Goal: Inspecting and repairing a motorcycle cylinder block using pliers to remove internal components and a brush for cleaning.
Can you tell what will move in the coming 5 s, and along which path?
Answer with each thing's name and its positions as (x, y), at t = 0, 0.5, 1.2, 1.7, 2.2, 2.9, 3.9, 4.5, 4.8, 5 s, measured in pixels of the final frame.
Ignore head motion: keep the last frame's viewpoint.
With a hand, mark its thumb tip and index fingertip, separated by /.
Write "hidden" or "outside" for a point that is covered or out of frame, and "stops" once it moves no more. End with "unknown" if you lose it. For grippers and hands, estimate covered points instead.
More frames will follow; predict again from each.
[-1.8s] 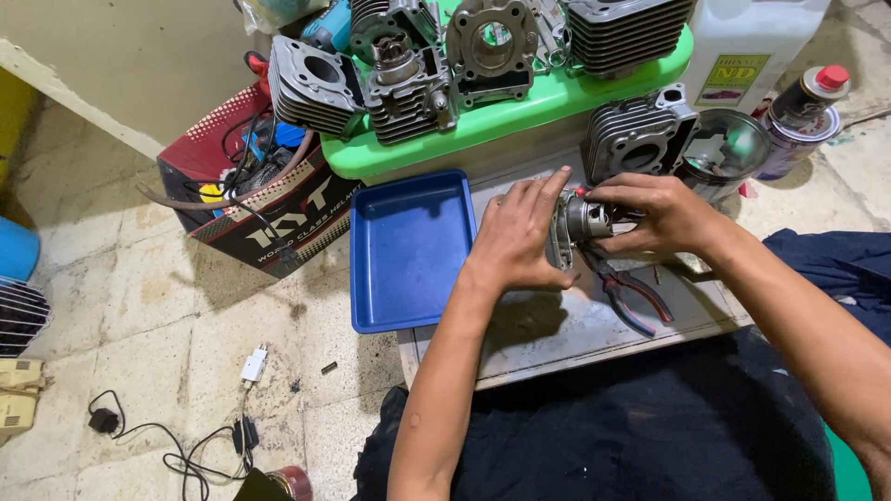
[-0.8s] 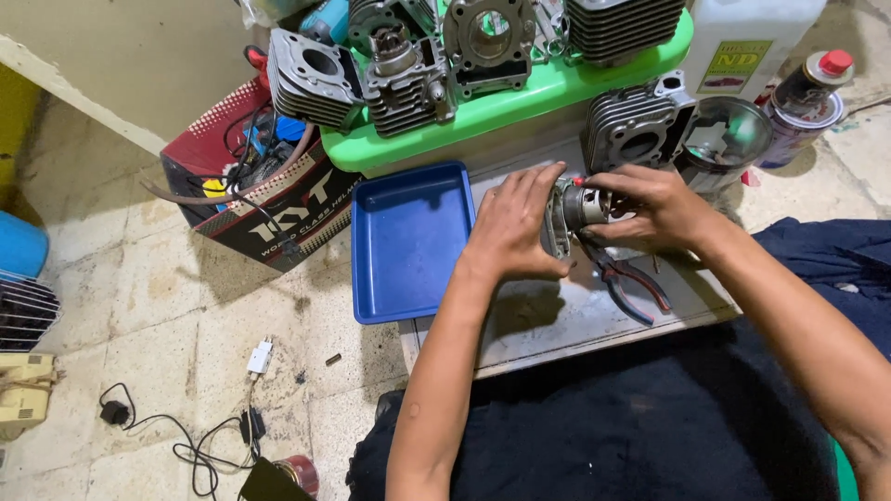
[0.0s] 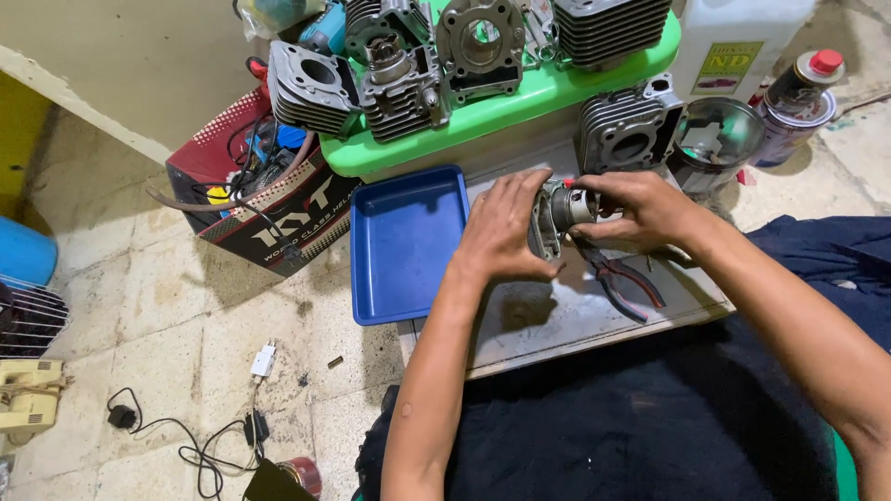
metal piston: (583, 206) (584, 211) (581, 211) (582, 209) (582, 208) (565, 210) (572, 201) stops
right hand: (578, 229)/(571, 183) (596, 238)/(570, 184) (582, 235)/(570, 196) (580, 231)/(571, 188) (580, 233)/(573, 187) (576, 230)/(561, 185) (574, 227)/(568, 181) (578, 222)/(566, 177) stops

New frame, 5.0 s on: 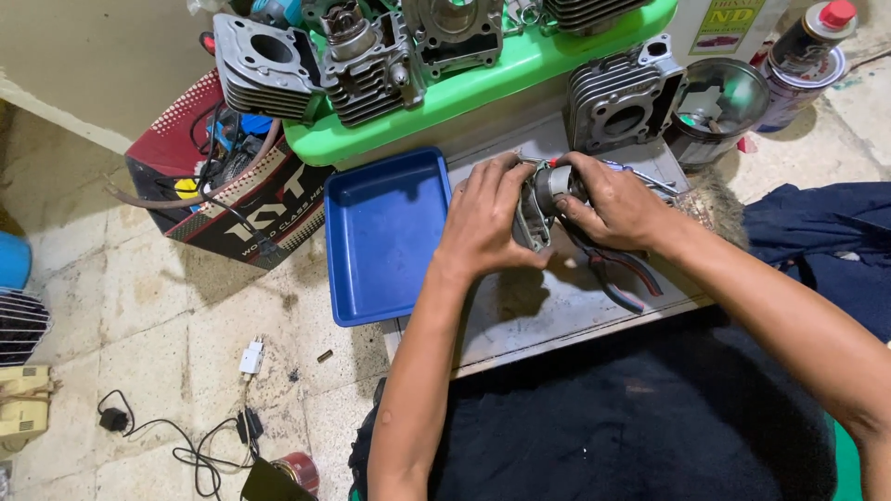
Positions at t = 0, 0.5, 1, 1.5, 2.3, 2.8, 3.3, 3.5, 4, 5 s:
metal piston: (562, 182) (558, 179) (556, 181) (559, 183) (565, 185) (564, 184) (563, 181) (561, 188) (580, 187) (574, 181)
right hand: (564, 203)/(561, 160) (554, 181)/(557, 152) (559, 164)/(559, 157) (564, 155)/(566, 156) (576, 217)/(563, 152) (572, 217)/(566, 160) (564, 201)/(577, 181) (566, 213)/(566, 157) (589, 219)/(573, 162) (574, 206)/(579, 169)

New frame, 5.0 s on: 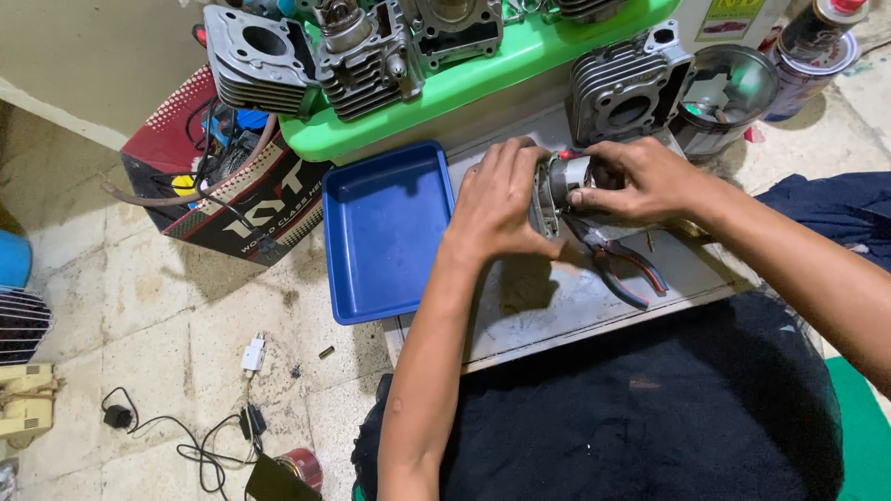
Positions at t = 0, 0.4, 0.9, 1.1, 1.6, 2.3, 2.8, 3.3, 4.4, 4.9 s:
grey metal cylinder block: (544, 196) (543, 200) (547, 202) (542, 202) (535, 203) (536, 203) (526, 204) (515, 203) (500, 192) (506, 195)
metal piston: (579, 175) (574, 175) (577, 180) (577, 182) (574, 186) (566, 185) (560, 184) (543, 176) (541, 196) (544, 201)
left hand: (559, 259)/(542, 156) (563, 256)/(540, 159) (564, 259)/(544, 159) (561, 262)/(538, 159) (549, 258)/(538, 158) (567, 254)/(526, 167) (554, 254)/(516, 166) (548, 253)/(501, 170) (539, 218)/(463, 150) (542, 215)/(475, 157)
right hand: (579, 201)/(584, 163) (570, 180)/(582, 191) (573, 184)/(595, 179) (591, 218)/(581, 150) (572, 205)/(573, 159) (549, 160)/(580, 167) (567, 201)/(552, 149) (544, 187)/(537, 145) (555, 205)/(543, 156) (552, 207)/(540, 154)

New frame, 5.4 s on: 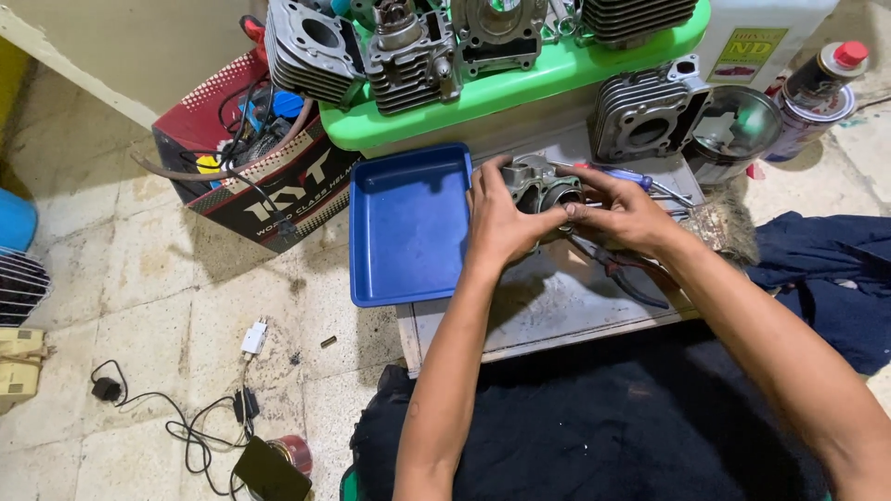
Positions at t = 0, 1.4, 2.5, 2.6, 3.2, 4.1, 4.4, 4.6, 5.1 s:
grey metal cylinder block: (532, 193) (534, 186) (543, 195) (544, 192) (553, 195) (600, 254) (585, 256) (571, 249) (592, 253)
metal piston: (564, 203) (551, 191) (564, 215) (565, 214) (572, 218) hidden hidden hidden (552, 244)
left hand: (566, 213)/(508, 159) (545, 202)/(484, 169) (553, 217)/(501, 183) (553, 219)/(503, 183) (569, 227)/(514, 186) (611, 319)/(540, 196) (581, 315)/(538, 204) (568, 297)/(523, 202) (592, 318)/(528, 201)
right hand: (568, 208)/(564, 162) (551, 197)/(565, 153) (564, 216)/(577, 162) (566, 216)/(579, 164) (580, 223)/(586, 169) (571, 233)/(572, 204) (578, 258)/(581, 221) (579, 244)/(594, 193) (592, 198)/(602, 172)

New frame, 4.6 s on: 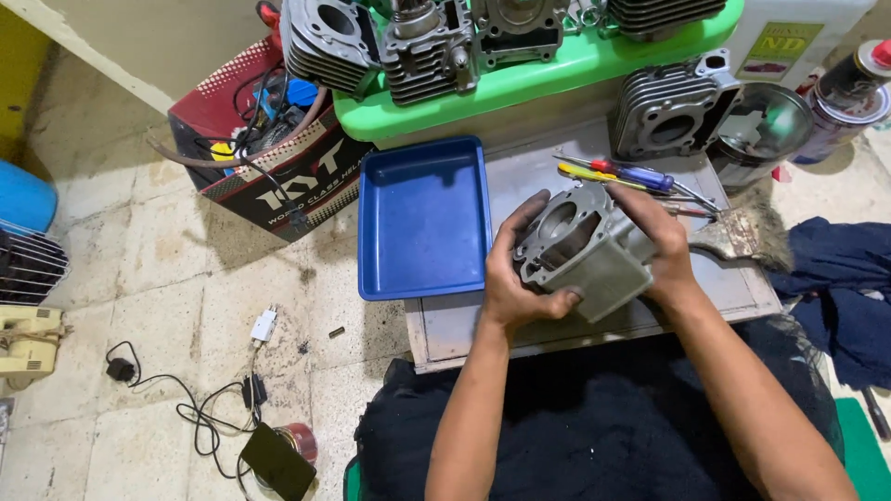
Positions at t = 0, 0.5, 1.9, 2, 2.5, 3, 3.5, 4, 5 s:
grey metal cylinder block: (583, 252) (605, 256) (571, 209) (575, 207) (601, 212) (600, 215) (593, 217) (594, 220) (581, 237)
metal piston: hidden (564, 247) (542, 208) (545, 205) (570, 210) (569, 210) (563, 212) (565, 217) (559, 234)
left hand: (578, 302)/(534, 203) (603, 325)/(540, 202) (590, 242)/(533, 157) (595, 238)/(537, 155) (629, 252)/(566, 147) (623, 261)/(568, 148) (616, 264)/(570, 150) (614, 259)/(569, 151) (564, 240)/(535, 187)
right hand: (591, 247)/(608, 194) (607, 199)/(618, 172) (622, 177)/(577, 180) (631, 174)/(576, 176) (657, 183)/(597, 176) (661, 196)/(602, 180) (659, 207)/(604, 183) (653, 214)/(602, 185) (637, 206)/(589, 183)

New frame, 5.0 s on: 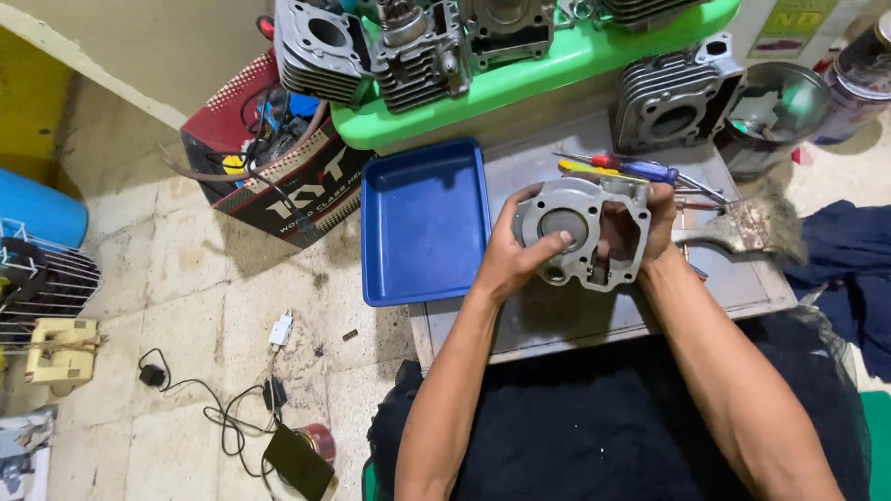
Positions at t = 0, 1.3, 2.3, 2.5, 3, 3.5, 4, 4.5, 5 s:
metal piston: (562, 228) (568, 221) (576, 216) (575, 213) (567, 215) (548, 220) (560, 221) stops
left hand: (567, 235)/(538, 180) (544, 190)/(564, 187) (593, 215)/(557, 180) (584, 207)/(552, 180) (580, 212)/(546, 185) (532, 190)/(535, 191) (525, 182)/(547, 187) (526, 182)/(554, 186) (532, 188)/(556, 190)
right hand: (642, 196)/(590, 174) (672, 181)/(579, 165) (669, 178)/(613, 181) (668, 180)/(608, 178) (650, 176)/(599, 182) (641, 176)/(600, 199) (674, 198)/(587, 175) (674, 203)/(598, 195) (683, 209)/(615, 211)

